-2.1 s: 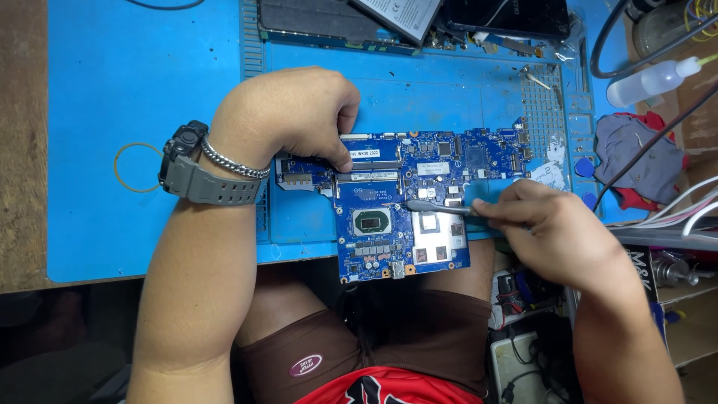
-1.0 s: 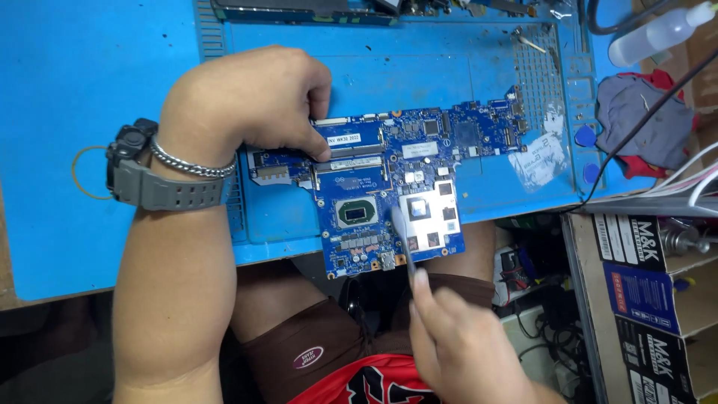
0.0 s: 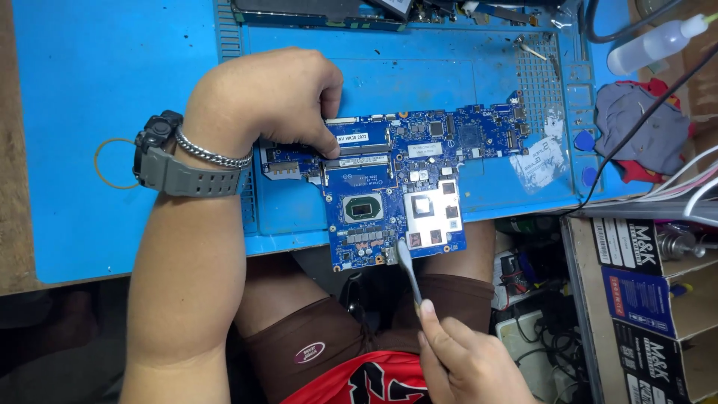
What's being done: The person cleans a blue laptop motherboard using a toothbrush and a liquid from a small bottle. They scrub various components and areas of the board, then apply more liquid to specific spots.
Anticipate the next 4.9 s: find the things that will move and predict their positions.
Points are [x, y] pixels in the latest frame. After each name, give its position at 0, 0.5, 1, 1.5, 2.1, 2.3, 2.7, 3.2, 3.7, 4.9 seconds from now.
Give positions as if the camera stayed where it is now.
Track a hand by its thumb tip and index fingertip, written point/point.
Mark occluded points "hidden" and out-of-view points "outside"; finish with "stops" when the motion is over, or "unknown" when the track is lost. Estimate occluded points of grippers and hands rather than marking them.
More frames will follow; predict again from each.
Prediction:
grey toothbrush: [415, 290] [414, 256] [468, 272] [438, 289] [418, 268] [424, 257] [417, 238] [404, 237] [408, 234] [384, 224]
right hand: [422, 342]/[421, 297] [420, 300]/[423, 263] [467, 311]/[475, 282] [446, 334]/[446, 303] [436, 311]/[425, 273] [473, 282]/[440, 260] [479, 251]/[437, 233] [458, 247]/[425, 226] [468, 249]/[433, 224] [448, 220]/[396, 218]

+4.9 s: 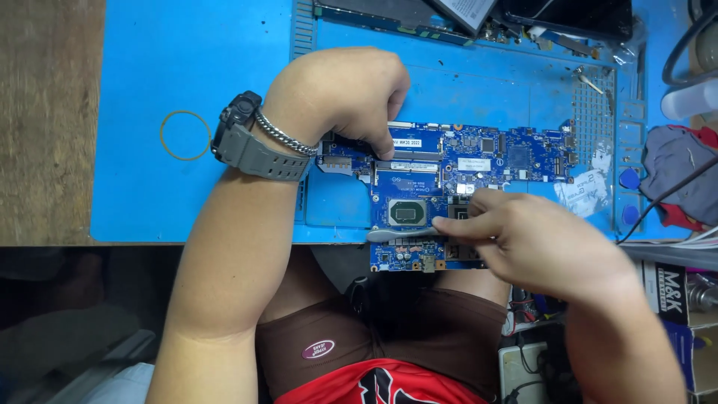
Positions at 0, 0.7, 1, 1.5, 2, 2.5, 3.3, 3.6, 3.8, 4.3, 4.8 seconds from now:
grey toothbrush: [420, 231] [470, 229] [416, 269] [400, 288] [394, 295] [387, 282] [400, 290] [401, 279] [404, 286] [431, 283] [422, 276]
right hand: [486, 236]/[431, 227] [522, 236]/[485, 229] [461, 325]/[433, 277] [411, 338]/[410, 296] [404, 348]/[407, 305] [399, 330]/[398, 288] [415, 338]/[414, 298] [415, 329]/[413, 288] [420, 336]/[418, 296] [487, 323]/[450, 285] [486, 314]/[444, 274]

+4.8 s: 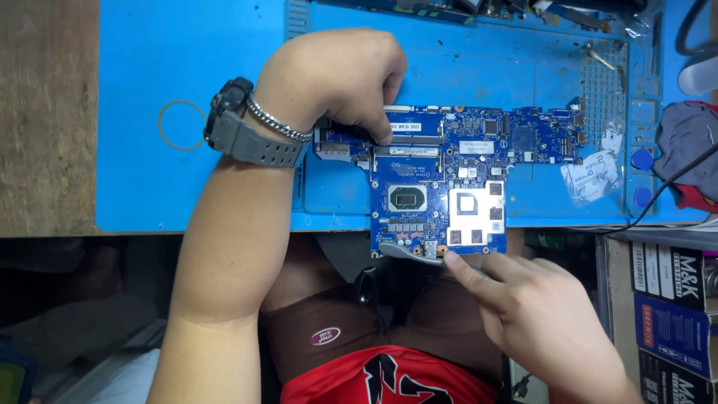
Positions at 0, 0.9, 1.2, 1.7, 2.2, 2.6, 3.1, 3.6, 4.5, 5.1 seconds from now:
grey toothbrush: [426, 260] [401, 262] [401, 278] [398, 274] [405, 266] [417, 271] [417, 273] [426, 282] [456, 254] [440, 259]
right hand: [492, 297]/[448, 258] [408, 319]/[412, 272] [409, 332]/[412, 285] [405, 327]/[409, 281] [426, 313]/[420, 274] [416, 324]/[428, 283] [415, 325]/[428, 286] [431, 330]/[439, 294] [500, 292]/[473, 261] [442, 307]/[449, 266]

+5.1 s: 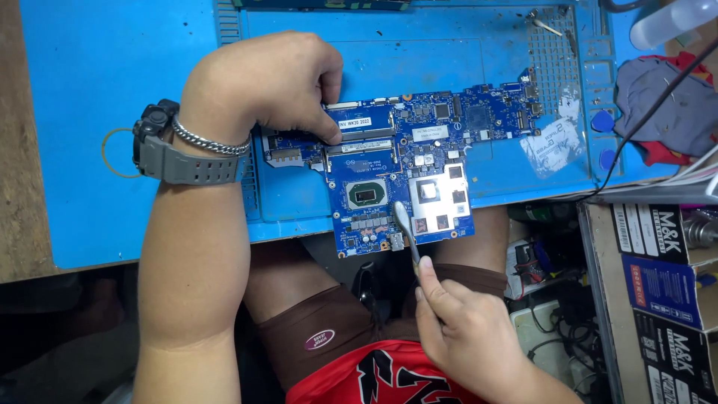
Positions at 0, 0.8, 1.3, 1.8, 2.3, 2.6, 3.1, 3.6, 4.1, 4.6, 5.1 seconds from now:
grey toothbrush: [414, 249] [422, 272] [423, 233] [444, 221] [411, 213] [437, 226] [398, 225] [402, 228] [429, 215] [418, 217] [390, 247]
right hand: [423, 297]/[422, 255] [434, 325]/[431, 279] [476, 249]/[441, 230] [512, 227]/[467, 212] [469, 228]/[436, 207] [501, 235]/[459, 221] [440, 240]/[419, 211] [459, 238]/[422, 223] [490, 216]/[443, 210] [489, 222]/[436, 211] [416, 296]/[402, 252]

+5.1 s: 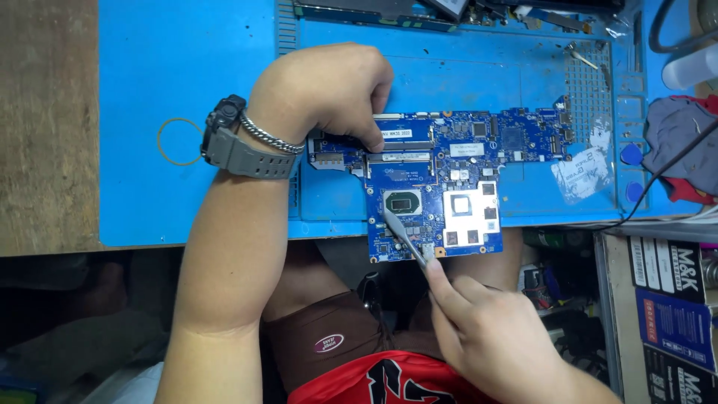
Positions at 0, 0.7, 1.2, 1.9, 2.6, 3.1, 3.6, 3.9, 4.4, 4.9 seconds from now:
grey toothbrush: [416, 255] [425, 251] [434, 248] [441, 246] [459, 249] [429, 232] [450, 225] [441, 231] [414, 194] [442, 223]
right hand: [438, 306]/[428, 261] [459, 295]/[439, 256] [468, 290]/[448, 259] [478, 275]/[462, 265] [499, 279]/[471, 259] [480, 252]/[445, 228] [522, 234]/[469, 216] [499, 243]/[459, 221] [453, 216]/[431, 188] [482, 259]/[460, 225]

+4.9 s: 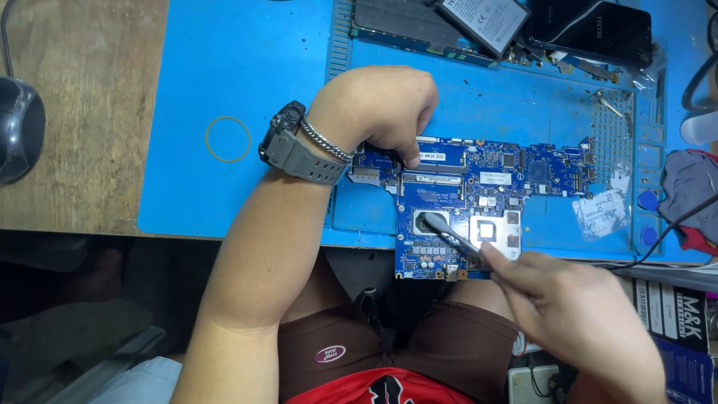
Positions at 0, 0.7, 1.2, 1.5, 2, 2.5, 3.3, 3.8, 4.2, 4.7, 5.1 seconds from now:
grey toothbrush: [464, 245] [488, 249] [485, 192] [468, 188] [453, 183] [480, 186] [501, 185] [499, 183] [479, 183] [453, 184] [523, 182]
right hand: [502, 284]/[482, 248] [513, 292]/[503, 256] [513, 201]/[505, 185] [490, 192]/[489, 179] [471, 184]/[480, 177] [500, 189]/[508, 193] [524, 186]/[534, 191] [520, 183]/[530, 183] [499, 184]/[510, 188] [480, 187]/[484, 189] [553, 197]/[553, 184]

